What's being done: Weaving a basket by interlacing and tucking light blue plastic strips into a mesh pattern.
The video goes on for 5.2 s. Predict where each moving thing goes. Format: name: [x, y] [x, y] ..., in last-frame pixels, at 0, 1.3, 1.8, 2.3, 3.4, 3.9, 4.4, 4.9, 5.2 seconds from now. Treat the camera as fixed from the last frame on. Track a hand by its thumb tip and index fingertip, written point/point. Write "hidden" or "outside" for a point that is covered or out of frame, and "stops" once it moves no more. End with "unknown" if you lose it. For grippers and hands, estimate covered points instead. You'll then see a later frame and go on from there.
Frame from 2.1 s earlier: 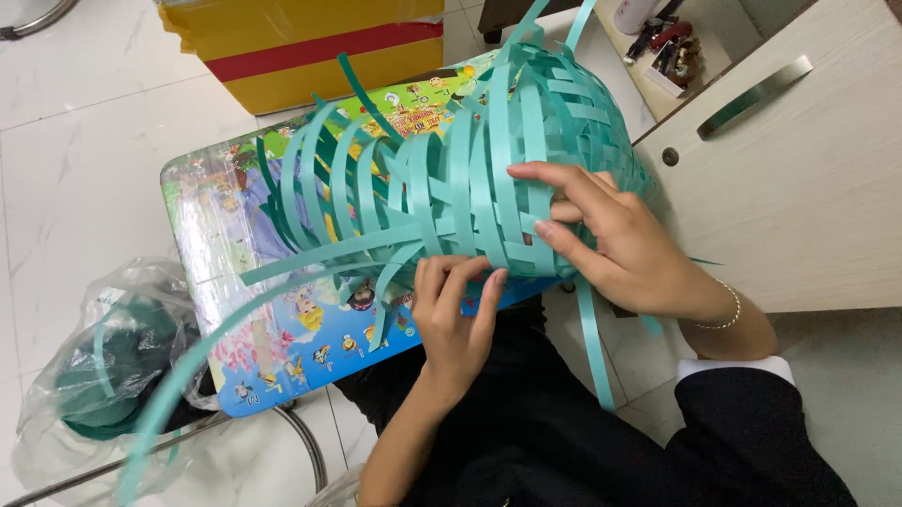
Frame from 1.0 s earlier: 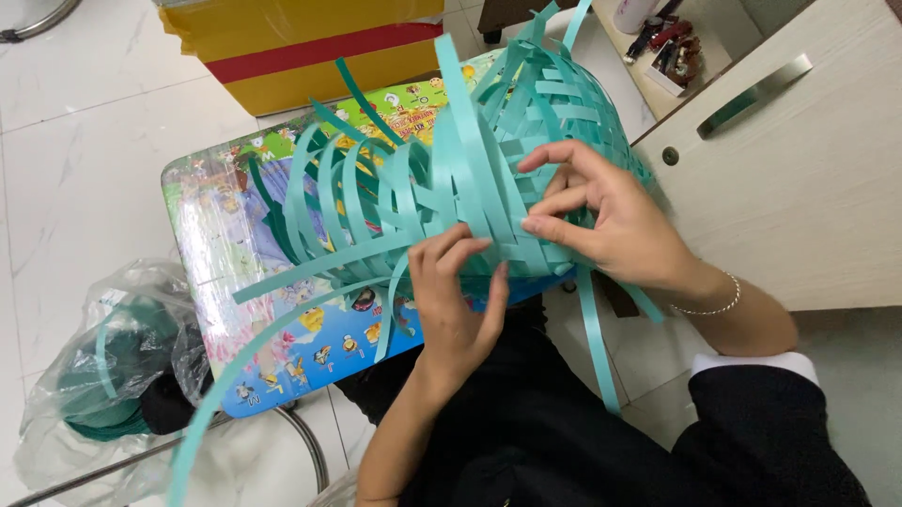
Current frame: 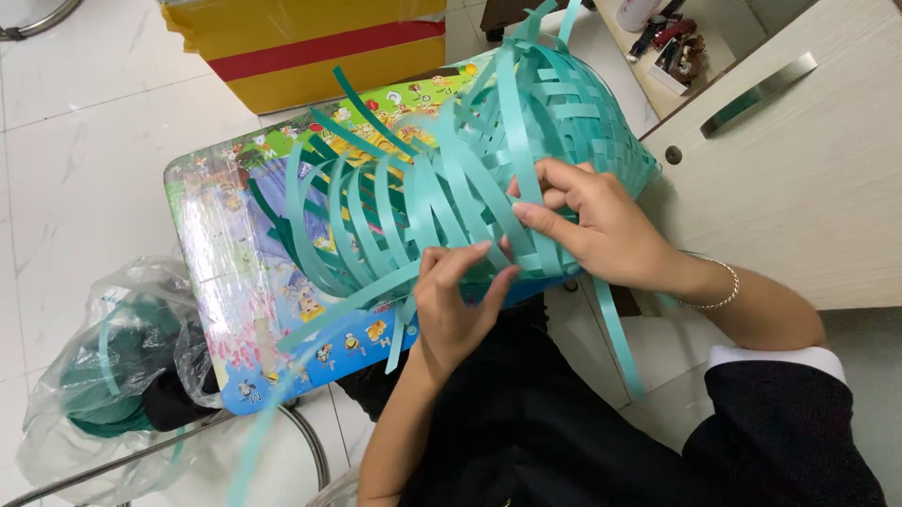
left hand: [518, 265]/[487, 237] [520, 265]/[499, 251] [516, 261]/[499, 244] [514, 257]/[498, 250] [490, 252]/[473, 222] [497, 243]/[472, 228] [506, 237]/[482, 239] [517, 239]/[479, 264] [515, 244]/[477, 268]
right hand: [516, 209]/[525, 214] [527, 243]/[534, 241] [536, 252]/[544, 235] [534, 266]/[559, 254] [542, 225]/[578, 216] [540, 232]/[574, 219] [545, 233]/[578, 222] [531, 239]/[575, 227] [525, 246]/[568, 227]

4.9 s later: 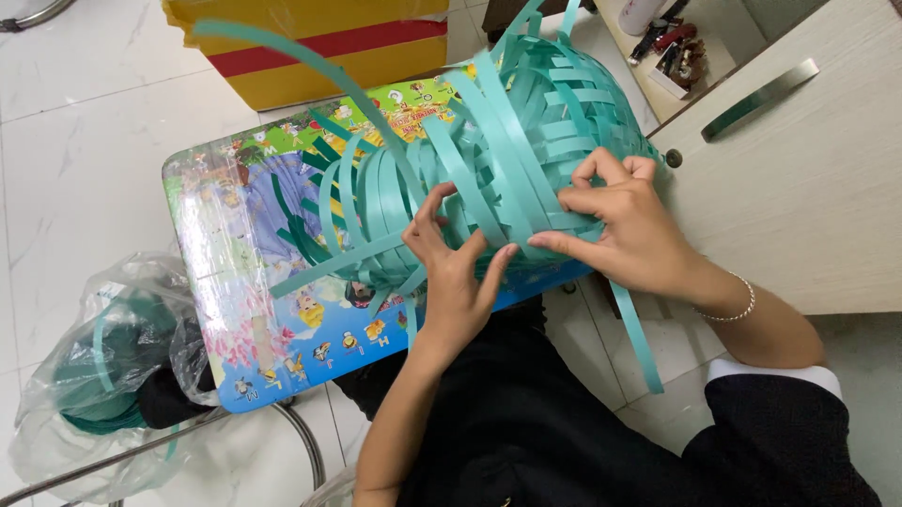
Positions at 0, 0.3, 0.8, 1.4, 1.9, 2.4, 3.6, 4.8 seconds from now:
left hand: [521, 237]/[482, 262] [518, 242]/[480, 266] [498, 250]/[484, 246] [527, 253]/[492, 239] [523, 274]/[526, 273] outside outside [504, 233]/[490, 202]
right hand: [534, 237]/[578, 226] [528, 245]/[571, 226] [533, 240]/[579, 231] [537, 237]/[588, 234] [540, 239]/[564, 234] [539, 226]/[544, 215] [539, 212]/[541, 208] [534, 219]/[549, 213]

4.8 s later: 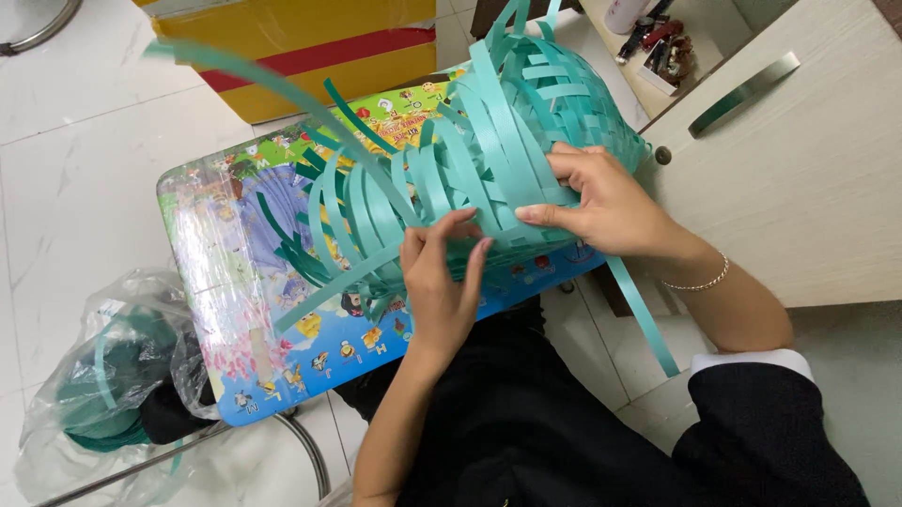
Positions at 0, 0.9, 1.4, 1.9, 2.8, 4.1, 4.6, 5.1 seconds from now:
left hand: [489, 236]/[472, 205] [488, 235]/[473, 212] [513, 246]/[501, 242] [503, 243]/[501, 220] [536, 250]/[527, 256] [496, 228]/[486, 220] [519, 235]/[504, 215] [506, 213]/[465, 214]
right hand: [517, 220]/[532, 214] [530, 210]/[519, 192] [515, 204]/[558, 213] [533, 224]/[563, 215] [532, 189]/[551, 191] [522, 224]/[558, 219] [537, 209]/[553, 203] [555, 220]/[544, 198]

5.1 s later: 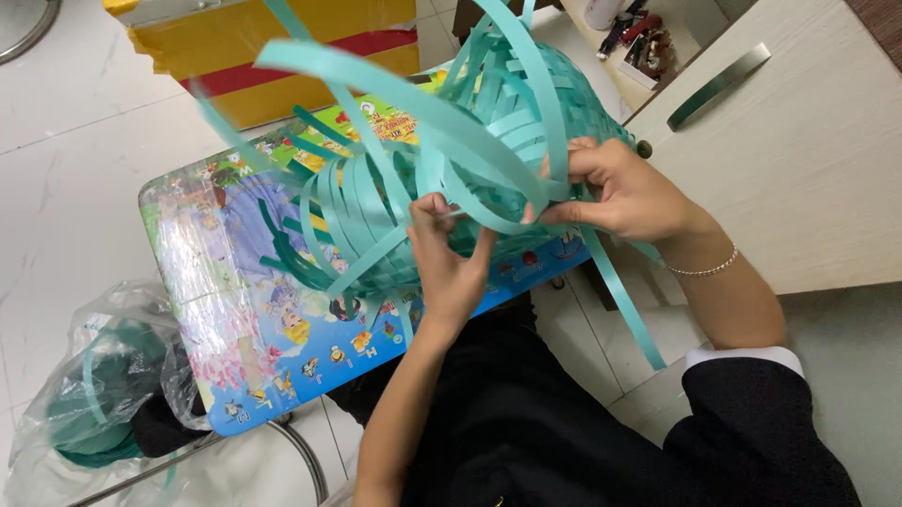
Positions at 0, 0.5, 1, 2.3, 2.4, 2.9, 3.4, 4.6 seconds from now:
left hand: [493, 217]/[452, 219] [500, 216]/[464, 181] [459, 233]/[458, 226] [492, 203]/[460, 189] [487, 191]/[461, 170] [494, 199]/[470, 179] [480, 196]/[470, 189] [477, 208]/[465, 192]
right hand: [542, 223]/[530, 201] [538, 217]/[545, 207] [531, 180]/[554, 184] [523, 182]/[527, 150] [522, 184]/[521, 152] [519, 180]/[539, 125] [509, 226]/[503, 208] [507, 235]/[534, 248]

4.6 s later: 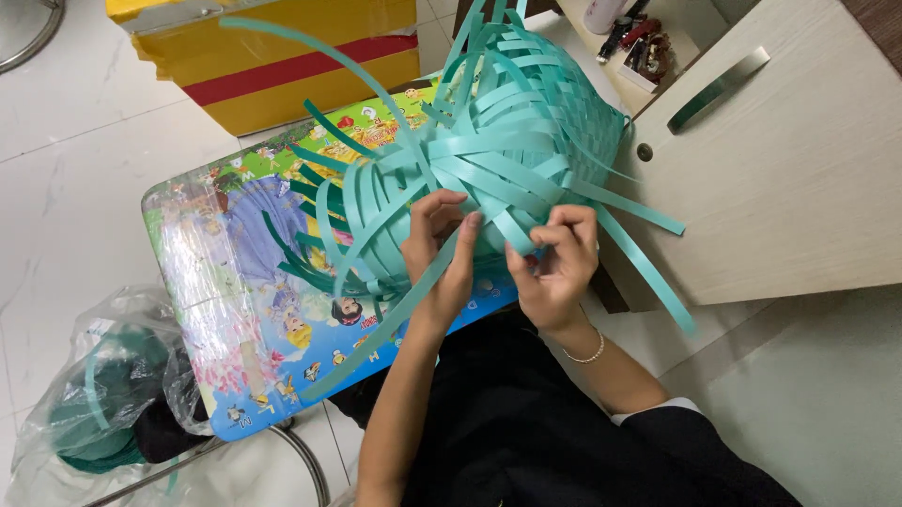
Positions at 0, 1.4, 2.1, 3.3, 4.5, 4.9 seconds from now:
left hand: [474, 212]/[462, 196] [517, 222]/[469, 186] [518, 220]/[493, 193] [497, 201]/[455, 154] [504, 229]/[471, 181] [519, 262]/[476, 198]
right hand: [503, 237]/[530, 251] [556, 203]/[523, 175] [551, 199]/[527, 185] [602, 156]/[564, 143] [512, 203]/[513, 188] [516, 186]/[514, 188]

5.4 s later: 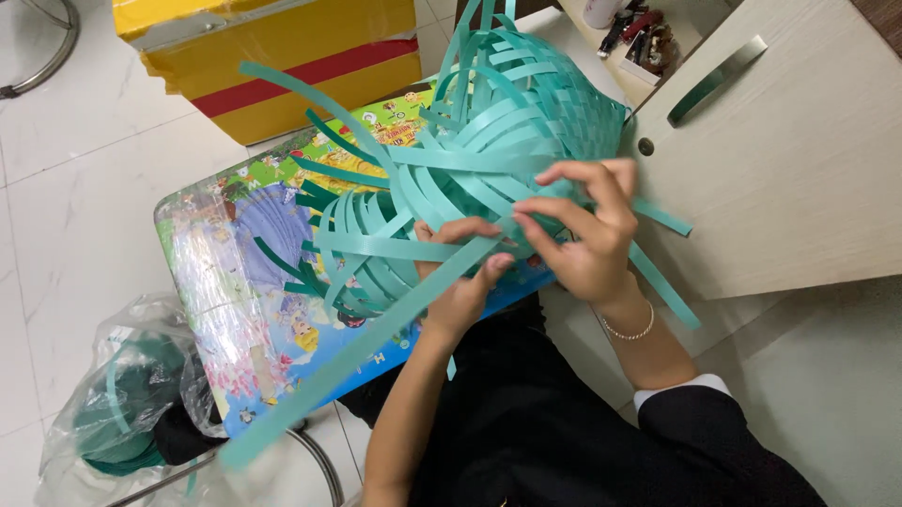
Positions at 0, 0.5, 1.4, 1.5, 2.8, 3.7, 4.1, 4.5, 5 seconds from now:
left hand: [514, 254]/[498, 240] [492, 234]/[479, 225] [482, 227]/[493, 208] [510, 245]/[513, 218] [455, 222]/[450, 211] [423, 219]/[444, 214] [434, 210]/[414, 183] [416, 204]/[403, 187] [488, 223]/[445, 209]
right hand: [510, 212]/[514, 211] [517, 243]/[514, 233] [619, 215]/[585, 228] [597, 207]/[574, 222] [506, 199]/[504, 205] [492, 243]/[483, 226] [531, 258]/[532, 263] [621, 238]/[573, 232] [520, 204]/[527, 205]

